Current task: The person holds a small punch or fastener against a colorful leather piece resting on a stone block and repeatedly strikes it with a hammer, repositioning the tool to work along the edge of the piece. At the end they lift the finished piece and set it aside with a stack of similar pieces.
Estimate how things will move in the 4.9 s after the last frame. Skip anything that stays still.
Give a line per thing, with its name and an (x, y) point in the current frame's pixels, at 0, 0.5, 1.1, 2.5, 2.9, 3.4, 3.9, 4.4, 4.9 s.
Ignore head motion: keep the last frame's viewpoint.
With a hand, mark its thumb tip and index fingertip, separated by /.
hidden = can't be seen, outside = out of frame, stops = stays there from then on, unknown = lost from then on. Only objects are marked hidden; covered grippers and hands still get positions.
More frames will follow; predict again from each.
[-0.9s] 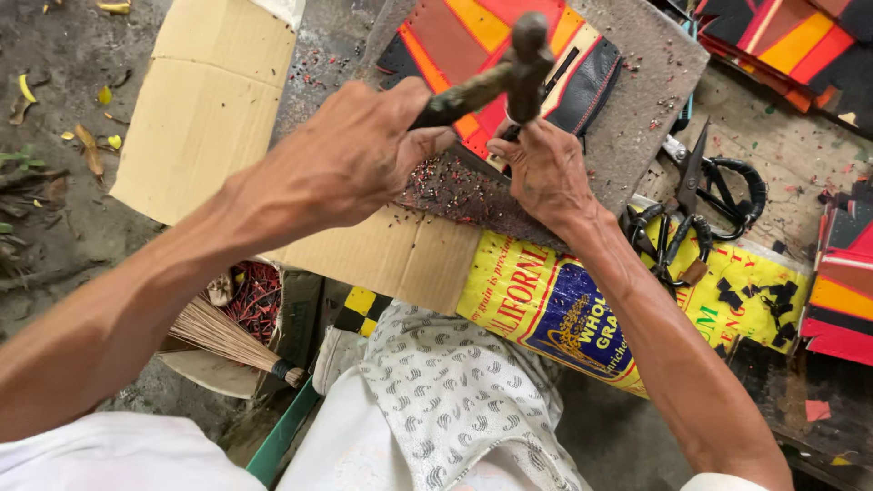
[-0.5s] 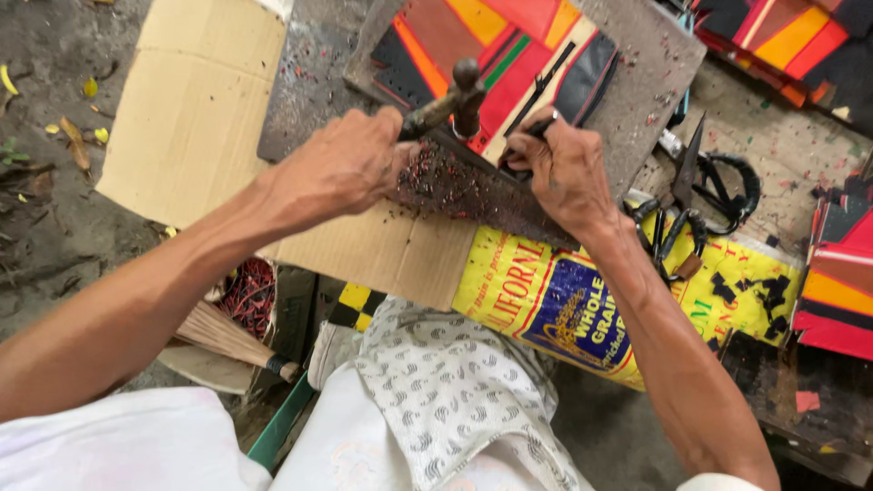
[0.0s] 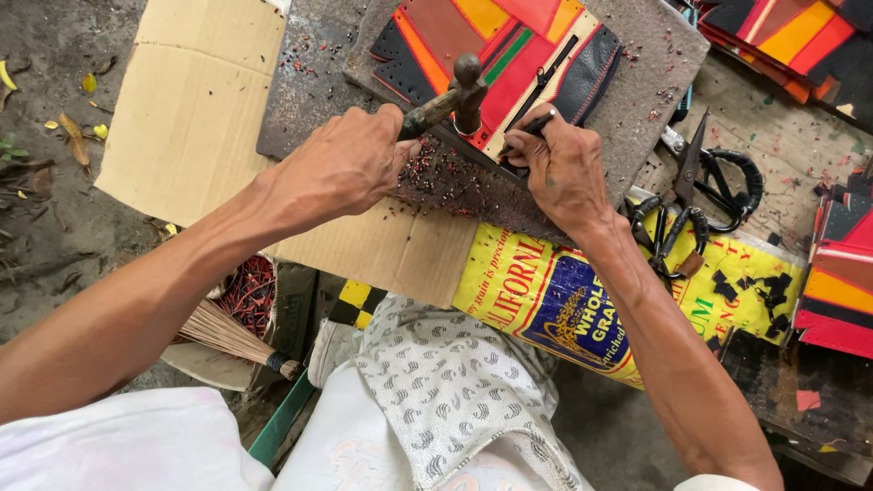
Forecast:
ball-peen hammer: (415, 121) (478, 109) (480, 45) (393, 110) (391, 108) (393, 104) (470, 52) outside (411, 115)
small metal punch: (531, 130) (520, 135) (517, 134) (521, 99) (516, 108) (509, 112) (506, 110) (504, 110) (516, 103)
left hand: (415, 147)/(376, 144) (472, 131)/(438, 113) (496, 93)/(463, 76) (396, 136)/(361, 135) (395, 133)/(359, 136) (401, 126)/(368, 125) (476, 92)/(434, 76) (469, 86)/(442, 68) (411, 140)/(375, 141)
right hand: (512, 128)/(518, 136) (503, 139)/(514, 139) (498, 140)/(509, 141) (505, 98)/(505, 108) (499, 108)/(503, 112) (489, 113)/(497, 121) (487, 118)/(498, 120) (483, 120)/(494, 119) (492, 110)/(507, 118)

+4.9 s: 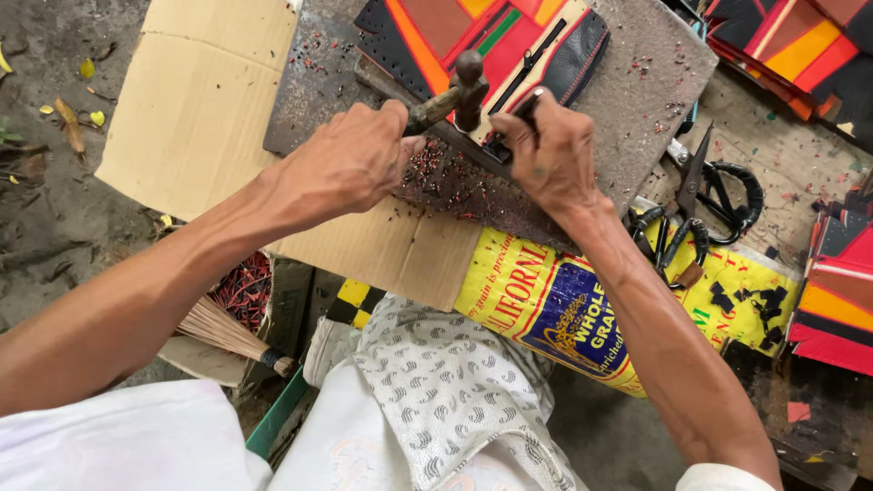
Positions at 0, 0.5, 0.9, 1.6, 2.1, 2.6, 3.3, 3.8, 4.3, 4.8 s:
ball-peen hammer: (419, 117) (419, 119) (420, 118) (460, 74) (478, 100) (483, 75) (428, 100) (383, 111) (369, 61) (426, 62)
small metal punch: (524, 109) (536, 117) (527, 119) (524, 124) (522, 130) (521, 129) (515, 126) (572, 144) (761, 217) outside
colorful patchwork leather piece with zipper: (486, 41) (486, 41) (486, 41) (486, 41) (486, 41) (486, 41) (486, 41) (486, 41) (527, 112) outside
left hand: (418, 142)/(382, 142) (417, 146)/(383, 139) (415, 146)/(381, 141) (457, 116)/(425, 105) (477, 127)/(440, 109) (470, 120)/(430, 104) (428, 131)/(394, 132) (400, 124)/(378, 132) (394, 76)/(390, 71) (453, 78)/(438, 82)
right hand: (499, 115)/(514, 124) (521, 115)/(524, 128) (512, 123)/(516, 130) (506, 130)/(515, 135) (506, 134)/(521, 139) (502, 141)/(510, 135) (507, 137)/(509, 130) (574, 142)/(570, 135) (517, 243)/(517, 213) outside

